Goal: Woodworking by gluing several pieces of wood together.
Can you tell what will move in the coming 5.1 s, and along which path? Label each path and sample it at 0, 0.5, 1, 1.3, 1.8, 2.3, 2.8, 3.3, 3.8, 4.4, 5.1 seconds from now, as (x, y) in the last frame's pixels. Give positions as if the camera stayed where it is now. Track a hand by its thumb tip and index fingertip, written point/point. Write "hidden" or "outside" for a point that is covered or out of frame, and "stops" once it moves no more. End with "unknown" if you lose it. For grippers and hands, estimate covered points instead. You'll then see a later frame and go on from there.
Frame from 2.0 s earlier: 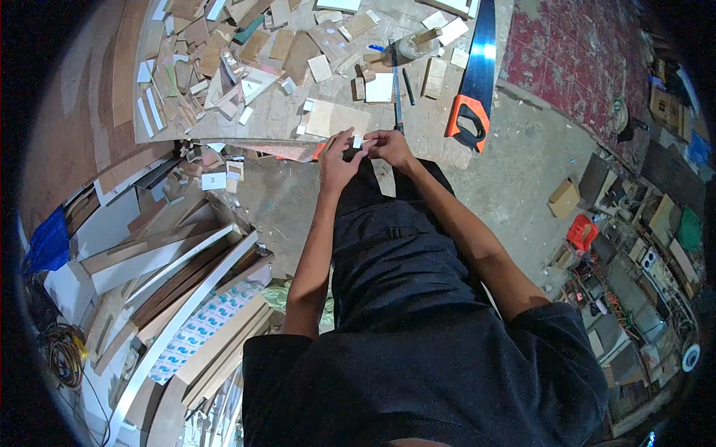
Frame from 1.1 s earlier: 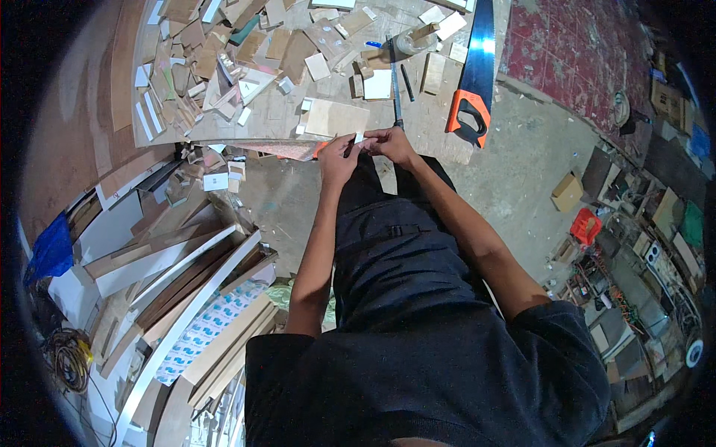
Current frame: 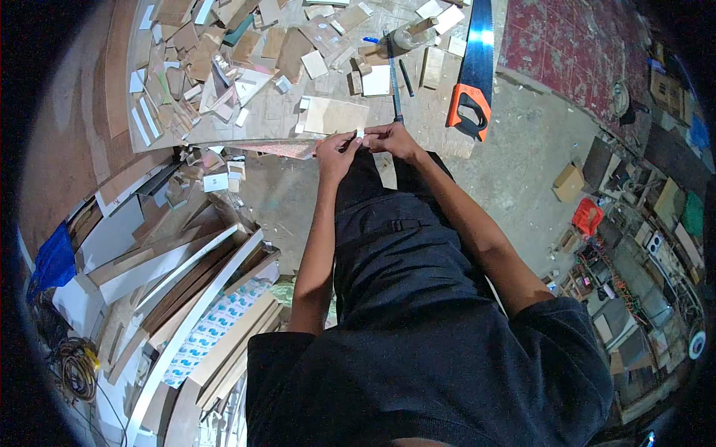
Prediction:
thin dark blade: hidden hidden hidden hidden (349, 135) (350, 135) (350, 134) (350, 134) (335, 143) (337, 137) (338, 138)
left hand: (358, 139)/(352, 133) (360, 138)/(354, 132) (356, 146)/(349, 137) (354, 139)/(353, 141) (352, 137)/(352, 140) (352, 137)/(351, 140) (351, 135)/(351, 140) (351, 137)/(350, 143) (341, 140)/(342, 141) (350, 133)/(350, 143) (350, 131)/(350, 144)

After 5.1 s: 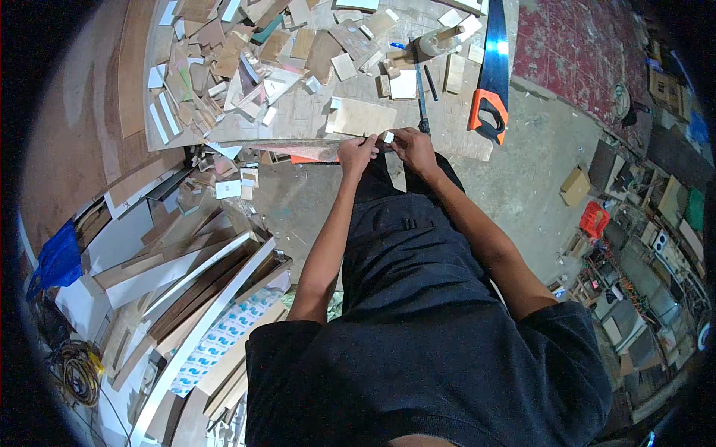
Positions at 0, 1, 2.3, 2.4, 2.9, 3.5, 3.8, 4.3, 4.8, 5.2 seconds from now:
small white-faced wooden block: (387, 139) (388, 137) (443, 162) (446, 161) (451, 160) (564, 171) (554, 151) (500, 126) (490, 155) (486, 176)
left hand: (374, 135)/(374, 147) (376, 134)/(375, 146) (323, 79)/(312, 82) (323, 78)/(313, 81) (444, 178)/(433, 150) (550, 186)/(561, 176) (556, 166)/(553, 138) (489, 120)/(495, 112) (485, 164)/(462, 137) (474, 194)/(449, 139)
right hand: (393, 143)/(389, 131) (394, 143)/(389, 129) (440, 160)/(445, 155) (443, 159)/(447, 155) (463, 170)/(460, 133) (552, 177)/(558, 147) (555, 162)/(557, 135) (484, 46)/(484, 28) (444, 44)/(440, 23) (444, 37)/(444, 24)

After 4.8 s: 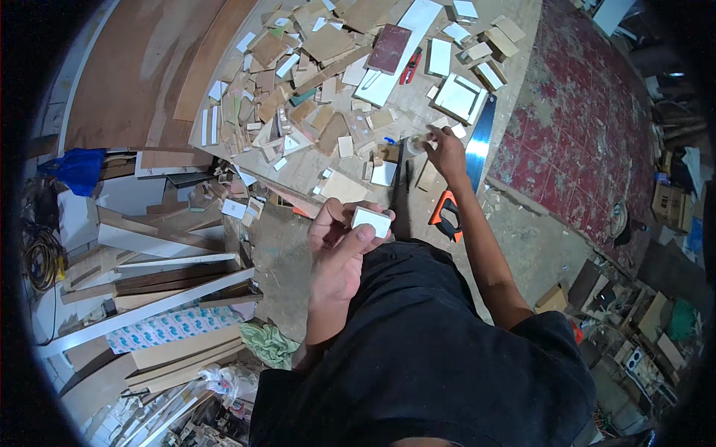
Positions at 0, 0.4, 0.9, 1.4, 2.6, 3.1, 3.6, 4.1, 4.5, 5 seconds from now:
small white-faced wooden block: (370, 222) (350, 229) (340, 227) (344, 231) (377, 212) (412, 279) (428, 272) (458, 269) (456, 259) (452, 264)
flat wooden glue stick: (425, 137) (426, 139) (427, 140) (412, 144) (472, 180) (488, 279) (472, 307) (493, 298) (504, 286) (490, 285)
left hand: (362, 226)/(355, 207) (331, 233)/(338, 204) (318, 237)/(330, 210) (327, 239)/(332, 211) (365, 223)/(367, 200) (405, 296)/(404, 256) (415, 283)/(414, 262) (444, 283)/(447, 244) (439, 267)/(446, 234) (431, 275)/(444, 240)
right hand: (424, 146)/(426, 128) (427, 140)/(431, 129) (428, 143)/(433, 133) (407, 150)/(418, 141) (513, 184)/(499, 175) (555, 301)/(541, 280) (491, 355)/(499, 350) (521, 340)/(524, 334) (527, 331)/(534, 325) (527, 327)/(527, 318)

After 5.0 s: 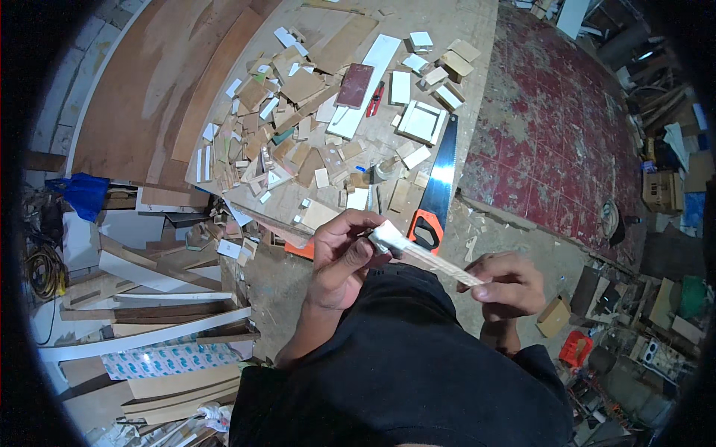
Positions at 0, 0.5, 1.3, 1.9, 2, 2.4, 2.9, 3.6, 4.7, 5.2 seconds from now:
small white-faced wooden block: (385, 237) (374, 226) (376, 226) (391, 236) (389, 237) (382, 226) (375, 209) (371, 201) (343, 187) (301, 189)
flat wooden glue stick: (432, 259) (410, 270) (431, 256) (449, 236) (455, 235) (447, 233) (445, 218) (420, 207) (398, 194) (405, 172)
left hand: (362, 243)/(378, 218) (362, 246)/(360, 212) (368, 249)/(361, 205) (375, 253)/(379, 213) (374, 252)/(377, 212) (367, 242)/(368, 205) (359, 221)/(365, 194) (353, 214)/(358, 187) (330, 200)/(331, 182) (292, 199)/(292, 186)
right hand: (479, 297)/(477, 288) (468, 298)/(463, 286) (496, 274)/(483, 265) (499, 224)/(476, 216) (502, 222)/(480, 214) (496, 221)/(474, 213) (494, 214)/(473, 202) (475, 208)/(454, 194) (444, 200)/(427, 191) (419, 176)/(416, 172)

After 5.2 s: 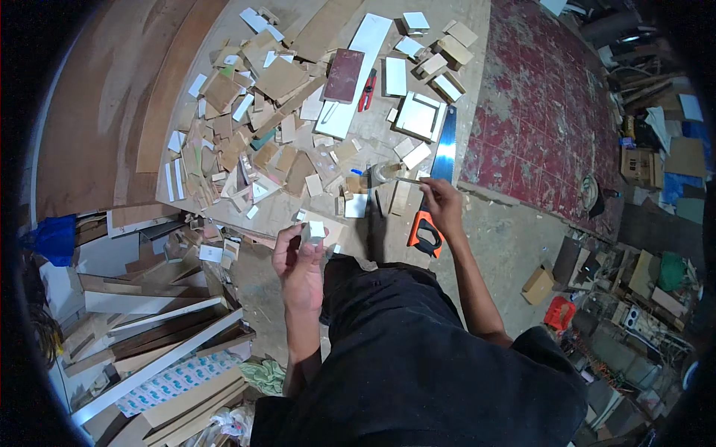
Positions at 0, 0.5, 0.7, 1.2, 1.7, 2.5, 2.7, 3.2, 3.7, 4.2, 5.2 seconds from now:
small white-faced wooden block: (314, 231) (319, 231) (318, 227) (322, 234) (361, 222) (399, 280) (397, 280) (404, 275) (399, 274) (393, 266) (391, 259)
flat wooden glue stick: (412, 181) (395, 172) (395, 172) (397, 174) (433, 196) (453, 252) (466, 250) (458, 248) (440, 248) (435, 268) (431, 267)
left hand: (307, 247)/(301, 226) (319, 242)/(305, 224) (318, 239)/(305, 222) (319, 245)/(306, 228) (356, 237)/(349, 216) (392, 293)/(382, 266) (392, 295)/(380, 264) (398, 290)/(388, 258) (396, 292)/(385, 255) (386, 288)/(377, 251) (384, 282)/(369, 243)
right hand: (428, 186)/(424, 181) (400, 179)/(401, 175) (398, 180)/(399, 176) (408, 175)/(408, 173) (472, 197)/(460, 191) (509, 234)/(489, 231) (519, 238)/(500, 233) (507, 250)/(488, 239) (498, 248)/(479, 238) (492, 261)/(472, 250) (484, 270)/(470, 254)

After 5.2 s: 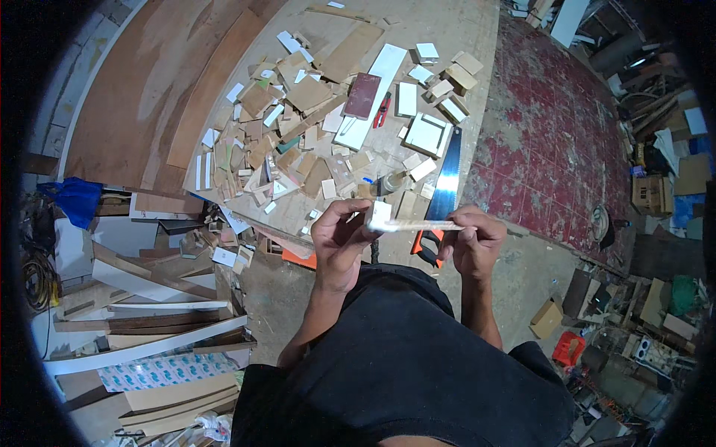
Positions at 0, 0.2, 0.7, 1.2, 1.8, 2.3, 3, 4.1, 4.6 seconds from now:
small white-faced wooden block: (379, 215) (379, 216) (380, 222) (381, 237) (377, 238) (372, 237) (374, 234) (373, 231) (372, 225)
flat wooden glue stick: (415, 226) (416, 217) (426, 231) (427, 231) (423, 231) (416, 234) (413, 243) (411, 225) (406, 250)
left hand: (371, 231)/(362, 202) (372, 231)/(365, 203) (373, 239)/(366, 207) (375, 248)/(371, 215) (369, 251)/(365, 220) (364, 254)/(360, 224) (361, 252)/(360, 222) (366, 244)/(359, 219) (365, 244)/(357, 219)
right hand: (464, 228)/(451, 217) (465, 226)/(453, 214) (474, 224)/(458, 214) (475, 230)/(463, 220) (474, 240)/(470, 230) (466, 247)/(463, 238) (462, 251)/(457, 242) (460, 238)/(456, 230) (454, 249)/(448, 242)

